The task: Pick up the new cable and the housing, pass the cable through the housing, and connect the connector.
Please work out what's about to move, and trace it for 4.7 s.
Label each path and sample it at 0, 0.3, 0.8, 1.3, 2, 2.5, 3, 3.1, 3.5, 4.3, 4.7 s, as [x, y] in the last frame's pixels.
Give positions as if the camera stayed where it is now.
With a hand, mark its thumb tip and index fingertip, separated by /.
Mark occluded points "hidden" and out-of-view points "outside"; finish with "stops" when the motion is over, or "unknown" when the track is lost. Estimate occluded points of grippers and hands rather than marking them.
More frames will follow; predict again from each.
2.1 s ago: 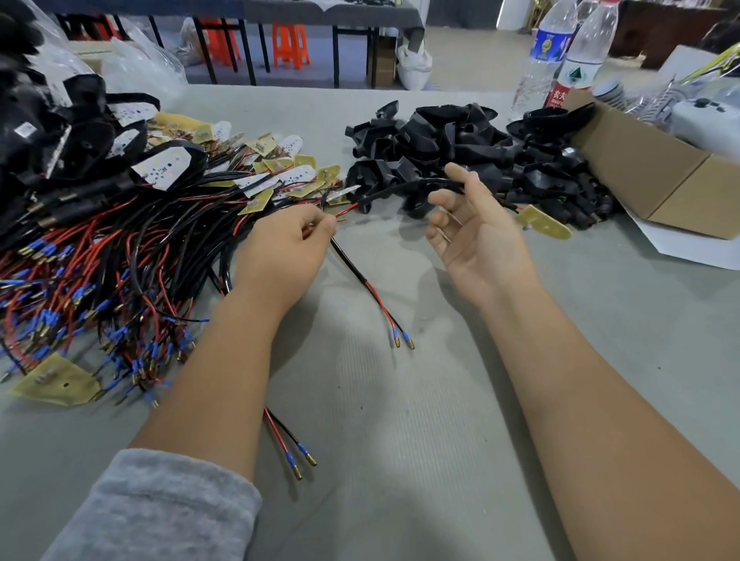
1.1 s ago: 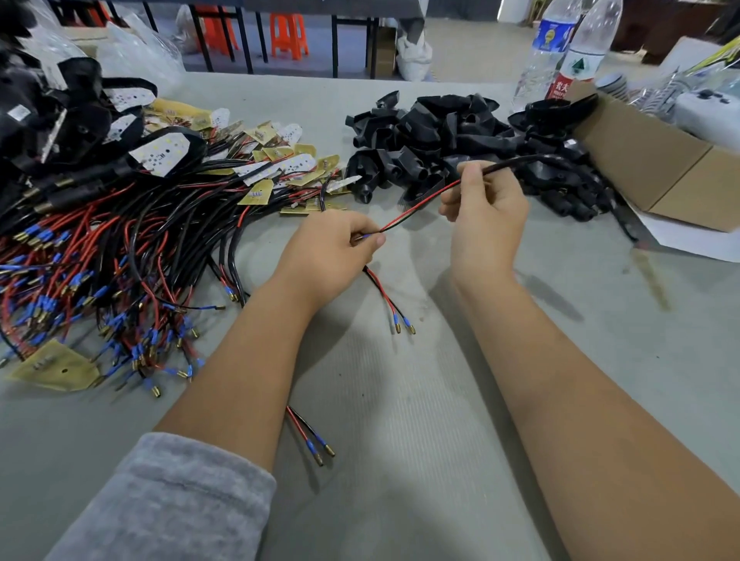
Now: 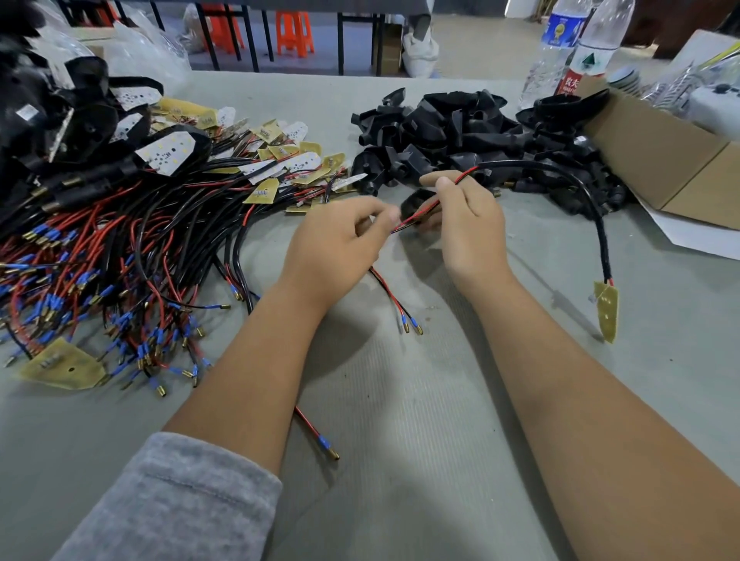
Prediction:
red and black cable with LED board: [515, 163] [529, 161] [538, 173] [539, 172] [511, 174] [515, 173] [515, 169] [515, 169] [522, 164] [497, 182] [488, 187]
black teardrop lamp housing: [419, 208] [402, 221] [409, 234] [410, 238] [397, 244] [397, 244] [397, 244] [397, 244] [398, 238] [387, 214] [398, 223]
left hand: [393, 205]/[393, 228] [353, 206]/[369, 188] [396, 244]/[385, 231] [402, 240]/[384, 201] [378, 212]/[387, 210] [380, 212]/[387, 218] [383, 212]/[388, 216] [383, 213]/[388, 218] [389, 252]/[384, 226] [383, 232]/[380, 211] [389, 211]/[383, 197]
right hand: [443, 184]/[418, 186] [451, 184]/[426, 203] [471, 179]/[449, 193] [464, 180]/[458, 190] [412, 196]/[412, 194] [415, 198]/[416, 195] [412, 202]/[419, 195] [412, 203]/[419, 197] [410, 215]/[417, 205] [399, 195]/[396, 208] [402, 207]/[403, 210]

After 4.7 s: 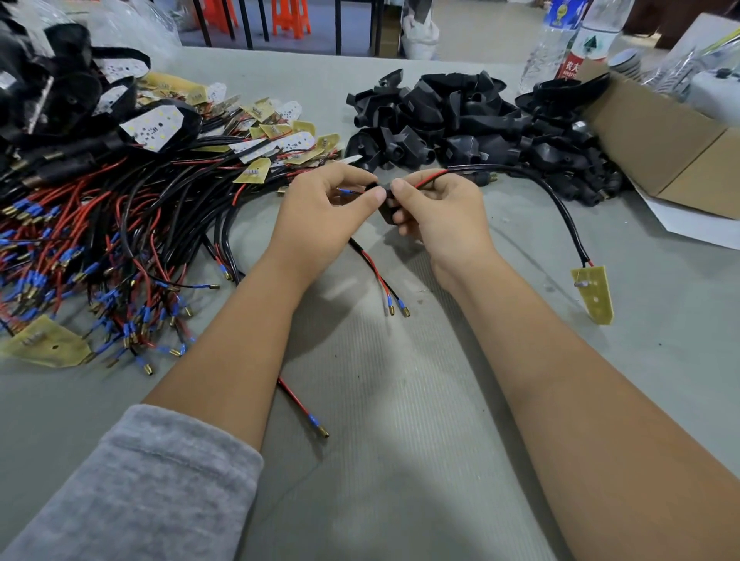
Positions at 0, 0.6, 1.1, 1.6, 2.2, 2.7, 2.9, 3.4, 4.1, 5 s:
red and black cable with LED board: [483, 168] [446, 178] [420, 186] [396, 181] [373, 171] [362, 172] [349, 166] [291, 156] [297, 165] [277, 153]
black teardrop lamp housing: [392, 205] [379, 204] [386, 205] [382, 191] [392, 179] [392, 185] [384, 179] [340, 143] [342, 160] [330, 163]
left hand: [382, 191]/[377, 176] [332, 177]/[332, 175] [353, 182]/[366, 180] [325, 147]/[349, 140] [330, 146]/[365, 143] [360, 164]/[380, 161] [344, 157]/[367, 156] [277, 151]/[298, 148] [288, 160]/[303, 156] [275, 160]/[292, 156]
right hand: [396, 188]/[396, 191] [437, 159]/[422, 175] [395, 185]/[404, 188] [402, 180]/[404, 184] [402, 169]/[400, 182] [398, 180]/[395, 178] [388, 195]/[396, 190] [382, 209]/[386, 202] [420, 192]/[424, 185] [432, 186]/[432, 181]

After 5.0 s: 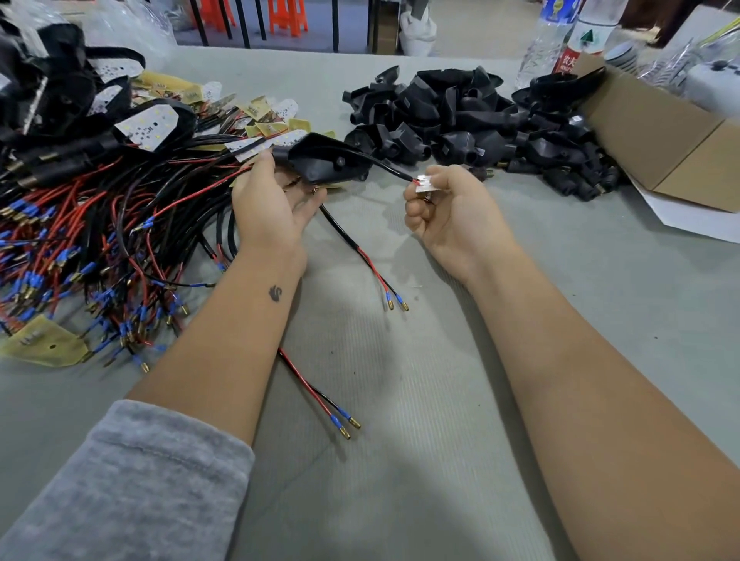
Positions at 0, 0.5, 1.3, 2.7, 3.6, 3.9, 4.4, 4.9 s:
red and black cable with LED board: [272, 150] [267, 139] [264, 141] [256, 122] [403, 154] [355, 186] [330, 202] [316, 198]
black teardrop lamp housing: [325, 160] [360, 185] [374, 188] [379, 195] [409, 258] [422, 284] [440, 293] [454, 290]
left hand: [271, 158]/[287, 153] [299, 135]/[322, 135] [344, 174]/[351, 160] [367, 190]/[361, 156] [378, 168]/[388, 178] [275, 150]/[309, 154] [292, 155]/[323, 160] [263, 163]/[283, 161]
right hand: [428, 182]/[427, 177] [393, 195]/[400, 178] [402, 185]/[402, 180] [389, 179]/[401, 202] [398, 181]/[394, 202] [366, 223]/[377, 239] [371, 245]/[382, 256] [382, 242]/[385, 249]

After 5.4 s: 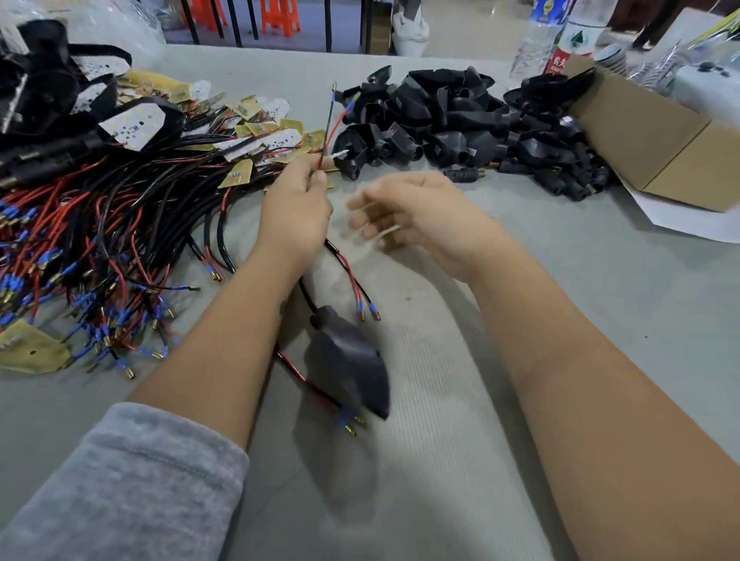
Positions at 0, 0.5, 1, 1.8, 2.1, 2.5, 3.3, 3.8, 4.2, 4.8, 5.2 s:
red and black cable with LED board: [303, 237] [310, 246] [309, 252] [308, 254] [305, 251] [299, 253] [298, 258] [291, 257] [291, 258] [291, 259] [297, 258]
black teardrop lamp housing: [354, 362] [344, 388] [347, 382] [347, 388] [347, 388] [348, 392] stops
black cylindrical connector stem: [462, 175] [454, 177] [442, 182] [423, 187] [418, 186] [419, 190] [407, 191] [409, 181] [409, 184] [386, 180] [373, 189]
left hand: [313, 170]/[334, 165] [332, 184]/[355, 190] [352, 187]/[358, 200] [357, 203]/[362, 207] [344, 189]/[355, 196] [308, 170]/[317, 172] [373, 191]/[378, 204] [355, 182]/[359, 184] [357, 177]/[356, 185] [346, 194]/[359, 187] [335, 183]/[344, 176]
right hand: [366, 196]/[349, 209] [451, 191]/[465, 162] [422, 172]/[431, 172] [404, 169]/[400, 165] [393, 171]/[393, 161] [393, 181]/[392, 167] [382, 192]/[378, 182] [400, 169]/[406, 172] [396, 174]/[402, 175] [391, 188]/[389, 168] [376, 194]/[380, 173]

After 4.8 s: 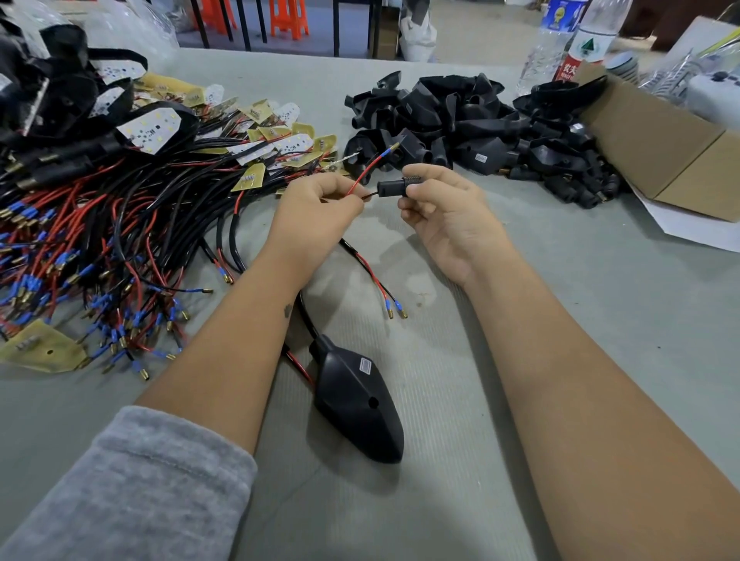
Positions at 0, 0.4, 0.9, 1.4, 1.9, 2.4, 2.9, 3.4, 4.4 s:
red and black cable with LED board: [303, 264] [309, 263] [312, 261] [330, 249] [360, 244] [364, 245] [359, 247] [355, 245] [355, 242]
black cylindrical connector stem: [400, 187] [386, 196] [391, 194] [393, 190] [415, 183] [418, 183] [411, 185] [406, 182] [403, 180]
left hand: [359, 200]/[373, 193] [348, 189]/[358, 182] [358, 189]/[367, 185] [334, 139]/[357, 168] [352, 184]/[360, 194] [354, 195]/[361, 209] [358, 189]/[364, 203] [356, 180]/[363, 191] [346, 175]/[347, 182]
right hand: [403, 195]/[402, 175] [389, 200]/[393, 180] [407, 170]/[388, 173] [420, 168]/[396, 175] [444, 170]/[418, 168] [447, 169]/[421, 168] [440, 166]/[413, 169] [434, 165]/[408, 166] [430, 165]/[406, 167]

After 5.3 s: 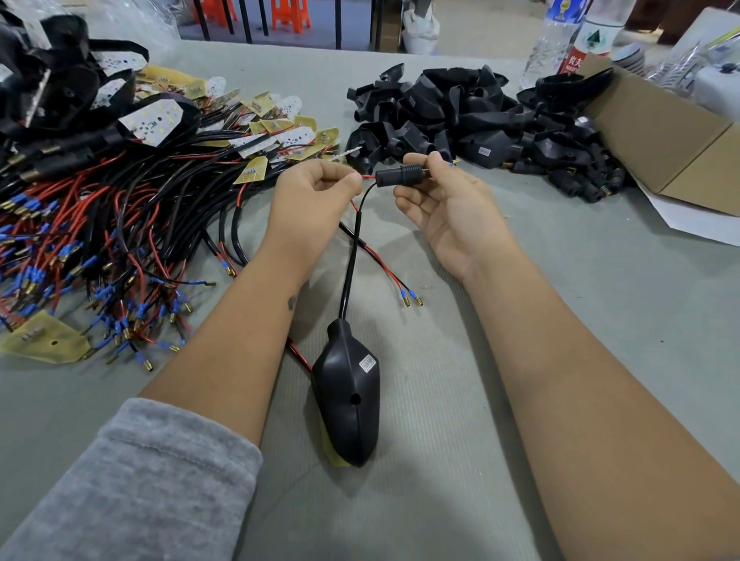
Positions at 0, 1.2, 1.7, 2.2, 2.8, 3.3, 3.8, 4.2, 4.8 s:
red and black cable with LED board: [356, 237] [352, 241] [353, 239] [353, 222] [338, 220] [334, 219] [337, 220] [336, 218] [371, 213]
black teardrop lamp housing: [347, 393] [345, 392] [345, 392] [348, 364] [342, 358] [343, 357] [342, 357] [342, 357] [340, 340]
black cylindrical connector stem: [401, 176] [420, 169] [405, 174] [428, 168] [403, 178] [399, 176] [402, 176] [385, 185] [424, 166]
left hand: [357, 175]/[360, 175] [379, 200]/[377, 194] [379, 191]/[376, 181] [374, 195]/[391, 187] [371, 191]/[379, 188] [361, 193]/[364, 181] [368, 196]/[371, 192] [356, 195]/[362, 185] [379, 191]/[392, 224]
right hand: [427, 160]/[402, 165] [424, 162]/[430, 167] [414, 164]/[411, 156] [438, 159]/[445, 136] [408, 168]/[404, 167] [404, 175]/[396, 165] [406, 166]/[396, 165] [391, 178]/[378, 184] [425, 150]/[421, 168]

